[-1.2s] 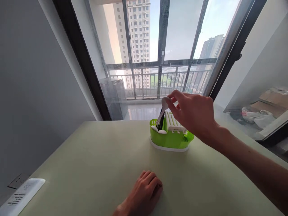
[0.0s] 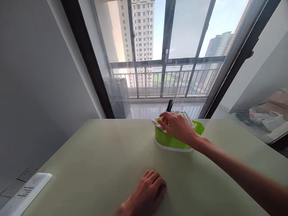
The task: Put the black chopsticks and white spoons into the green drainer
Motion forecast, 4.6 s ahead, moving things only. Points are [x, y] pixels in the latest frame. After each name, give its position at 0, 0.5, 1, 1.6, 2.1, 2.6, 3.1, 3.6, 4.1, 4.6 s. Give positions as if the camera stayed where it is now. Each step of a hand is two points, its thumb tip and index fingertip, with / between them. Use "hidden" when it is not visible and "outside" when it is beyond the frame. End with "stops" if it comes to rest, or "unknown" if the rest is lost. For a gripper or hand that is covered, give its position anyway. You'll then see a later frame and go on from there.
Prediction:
green drainer basket: [176, 137] [194, 130] [216, 126] [222, 123] stops
white spoon: [156, 124] [178, 118] [201, 114] [206, 112] stops
bundle of black chopsticks: [169, 107] [187, 107] [210, 104] [213, 105] stops
bunch of white spoons: [160, 127] [185, 122] [209, 118] [215, 116] stops
left hand: [164, 186]/[165, 190] [164, 185]/[165, 189] [164, 186]/[165, 189] [163, 175]/[162, 182] [149, 144]/[150, 151] [150, 144]/[149, 152] [151, 144]/[150, 152] [150, 145]/[150, 150] [149, 147]/[150, 148] [150, 147]/[151, 149]
right hand: [158, 121]/[160, 119] [188, 111]/[186, 112] [213, 105]/[211, 108] [190, 143]/[188, 147] [182, 145]/[180, 154] stops

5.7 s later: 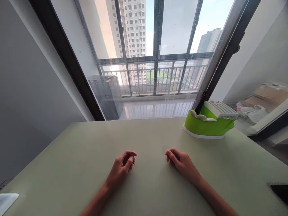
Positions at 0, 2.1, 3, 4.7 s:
green drainer basket: [209, 124] [196, 125] [162, 134] [160, 138]
white spoon: [193, 113] [177, 114] [139, 125] [134, 130]
bundle of black chopsticks: [200, 105] [186, 105] [151, 115] [146, 118]
bunch of white spoons: [201, 117] [182, 118] [145, 129] [140, 134]
left hand: [134, 157]/[137, 157] [136, 156]/[138, 157] [136, 157]/[137, 158] [114, 115]/[116, 116]
right hand: [168, 151]/[168, 160] [205, 138]/[207, 132] [174, 152]/[172, 140] [179, 148]/[185, 144]

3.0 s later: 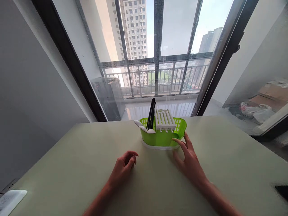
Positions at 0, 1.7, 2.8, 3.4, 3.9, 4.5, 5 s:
white spoon: [140, 125] [134, 130] stops
bundle of black chopsticks: [151, 115] [146, 118] [137, 104] [64, 195] outside outside outside
bunch of white spoons: [145, 128] [140, 134] stops
left hand: [136, 157]/[138, 158] [115, 115]/[117, 117] [131, 86]/[129, 90] [91, 142]/[90, 143] [91, 162]/[90, 165] [86, 173]/[82, 171] [110, 139]/[102, 136]
right hand: [175, 151]/[172, 140] [179, 148]/[185, 144] [179, 148]/[181, 143] [178, 150]/[180, 146] stops

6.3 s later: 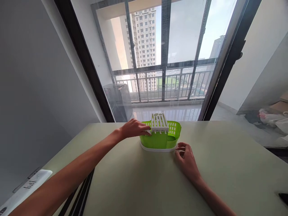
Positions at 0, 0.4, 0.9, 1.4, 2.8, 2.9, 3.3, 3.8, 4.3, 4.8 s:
green drainer basket: [160, 135] [160, 135] [160, 135] [160, 135] [160, 135] [160, 135] [160, 135] [138, 131] [110, 131] [108, 131]
bunch of white spoons: [147, 130] [133, 119] [109, 150] [104, 164] [102, 167] [102, 168] stops
left hand: [150, 134]/[150, 130] [131, 111]/[131, 113] [115, 136]/[110, 144] [111, 157]/[107, 159] [113, 158]/[109, 152] [115, 157]/[111, 150] [159, 122]/[156, 112] [139, 124]/[141, 115] [106, 124]/[109, 116] [161, 160]/[162, 162]
right hand: [176, 150]/[178, 146] [176, 150]/[178, 147] [176, 150]/[177, 146] [177, 151]/[176, 146] [176, 150]/[176, 146] [176, 150]/[176, 146] [176, 149]/[176, 145] [177, 151]/[177, 146] [176, 151]/[176, 147] [173, 154]/[170, 155]

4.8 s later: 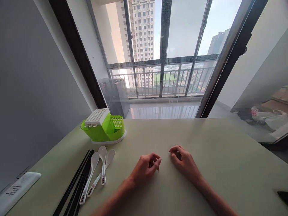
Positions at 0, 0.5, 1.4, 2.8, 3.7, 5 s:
left hand: [162, 160]/[162, 163] [162, 169]/[163, 172] [160, 168]/[161, 171] [151, 183]/[152, 188] [139, 209]/[139, 214] [74, 188]/[72, 187]
right hand: [173, 154]/[170, 154] [171, 154]/[169, 155] [171, 154]/[169, 155] [174, 168]/[171, 168] [177, 174]/[173, 174] outside/[189, 214]

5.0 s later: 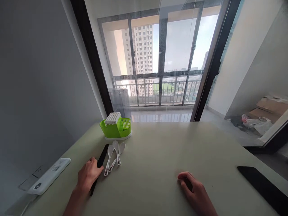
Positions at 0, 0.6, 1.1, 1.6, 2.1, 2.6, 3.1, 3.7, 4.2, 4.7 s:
bundle of black chopsticks: [98, 167] [95, 167] [103, 167] [143, 173] [150, 165] [154, 175] stops
bunch of white spoons: [114, 156] [114, 156] [114, 156] [114, 156] [114, 156] [114, 156] [114, 156] [116, 153] [117, 152] [118, 151]
left hand: [99, 166]/[97, 166] [99, 167]/[99, 164] [110, 154]/[110, 156] [147, 159]/[149, 164] [154, 151]/[153, 157] [156, 158]/[156, 161] [152, 157]/[152, 158] [123, 160]/[116, 152] [117, 159]/[111, 150] [119, 155]/[114, 152]
right hand: [181, 180]/[179, 180] [181, 181]/[179, 181] [180, 180]/[179, 181] [177, 178]/[175, 179] [163, 165]/[161, 165] [161, 169]/[156, 161] [159, 172]/[155, 162] [165, 176]/[162, 164] [169, 176]/[166, 167] [170, 177]/[166, 168]

